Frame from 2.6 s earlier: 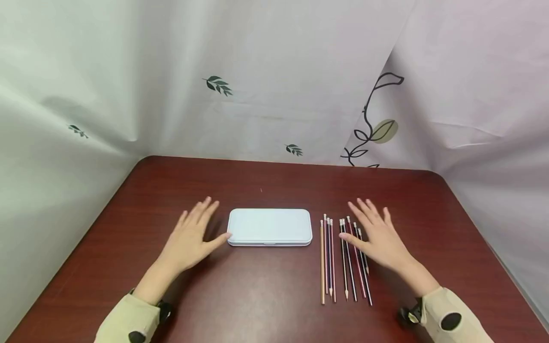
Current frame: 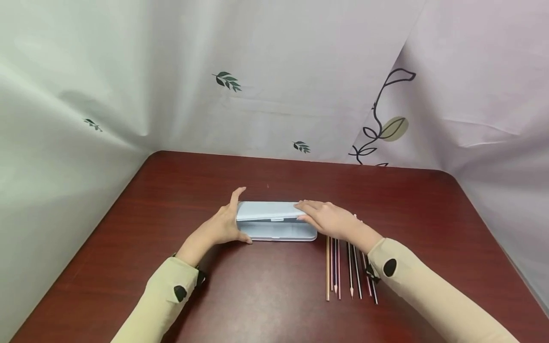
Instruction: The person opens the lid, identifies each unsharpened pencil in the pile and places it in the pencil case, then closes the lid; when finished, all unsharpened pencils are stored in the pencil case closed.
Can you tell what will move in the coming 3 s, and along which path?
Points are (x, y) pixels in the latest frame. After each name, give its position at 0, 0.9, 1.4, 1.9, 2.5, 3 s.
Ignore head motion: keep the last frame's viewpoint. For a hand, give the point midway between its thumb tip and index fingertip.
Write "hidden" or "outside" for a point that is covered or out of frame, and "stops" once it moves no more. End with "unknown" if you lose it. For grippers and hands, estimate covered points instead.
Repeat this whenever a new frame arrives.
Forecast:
light blue pencil case: (276, 221) (278, 208) stops
yellow pencil: (328, 259) (328, 259) (328, 259) (328, 259) (323, 260) (320, 242)
right hand: (292, 213) (299, 179) (322, 202) (327, 236) (321, 240) (317, 220)

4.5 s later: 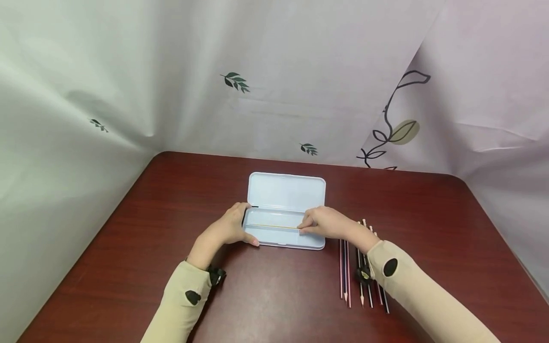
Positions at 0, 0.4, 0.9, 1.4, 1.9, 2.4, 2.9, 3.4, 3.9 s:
red striped pencil: (341, 257) (341, 257) (341, 257) (341, 257) (342, 258) (338, 259) (338, 256) (338, 200) (322, 192)
right hand: (296, 234) (301, 233) (330, 229) (343, 241) (344, 244) (338, 244) (334, 244) (336, 193) (318, 189)

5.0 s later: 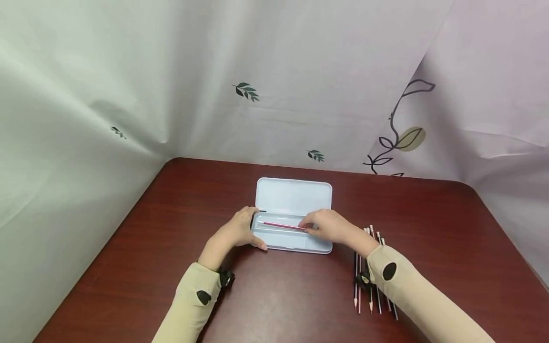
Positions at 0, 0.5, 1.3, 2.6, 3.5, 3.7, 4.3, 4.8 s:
red striped pencil: (359, 271) (359, 271) (359, 271) (361, 269) (356, 216) (350, 200) (317, 201) (298, 217)
right hand: (299, 232) (310, 231) (359, 241) (353, 255) (352, 204) (348, 187) (314, 208) (300, 224)

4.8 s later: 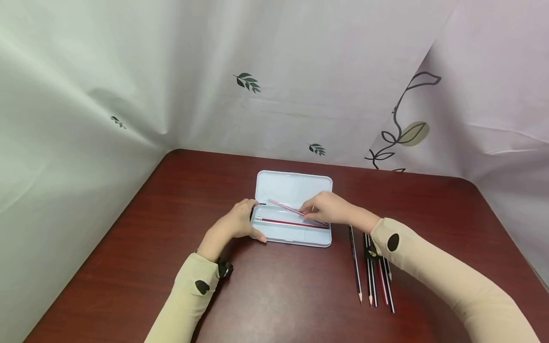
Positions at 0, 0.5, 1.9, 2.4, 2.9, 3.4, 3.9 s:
dark striped pencil: (371, 264) (371, 264) (371, 264) (371, 263) (367, 262) (373, 253) (353, 204)
right hand: (299, 219) (302, 223) (372, 239) (367, 241) (360, 242) (362, 232) (352, 185)

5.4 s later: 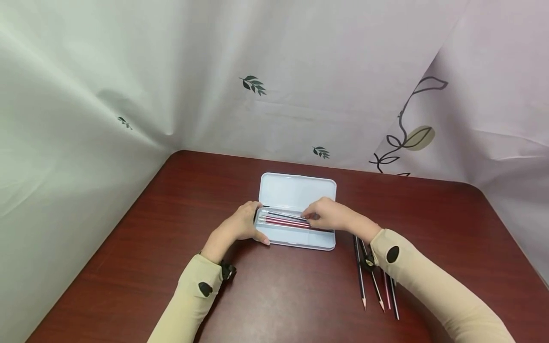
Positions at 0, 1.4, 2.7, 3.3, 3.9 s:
red striped pencil: (383, 266) (383, 266) (381, 261) (376, 222) (332, 189)
right hand: (302, 221) (370, 245) (378, 257) (374, 218) (329, 190)

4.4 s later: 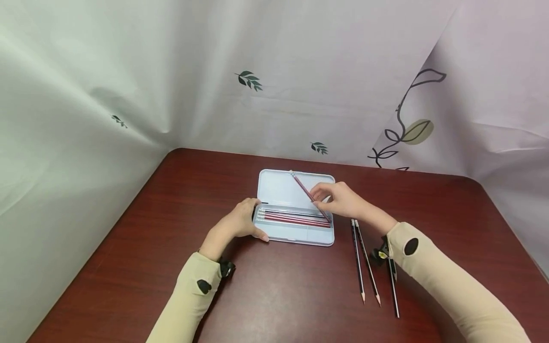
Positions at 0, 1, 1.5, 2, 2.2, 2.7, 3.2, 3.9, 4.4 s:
red striped pencil: (310, 196) (294, 217) stops
dark striped pencil: (391, 272) (391, 272) (391, 272) (391, 272) (393, 274) (392, 274) (392, 255) (352, 192) (319, 183)
right hand: (310, 202) (309, 220) (346, 225) (386, 253) (394, 279) (394, 299) (396, 278) (353, 210) (321, 205)

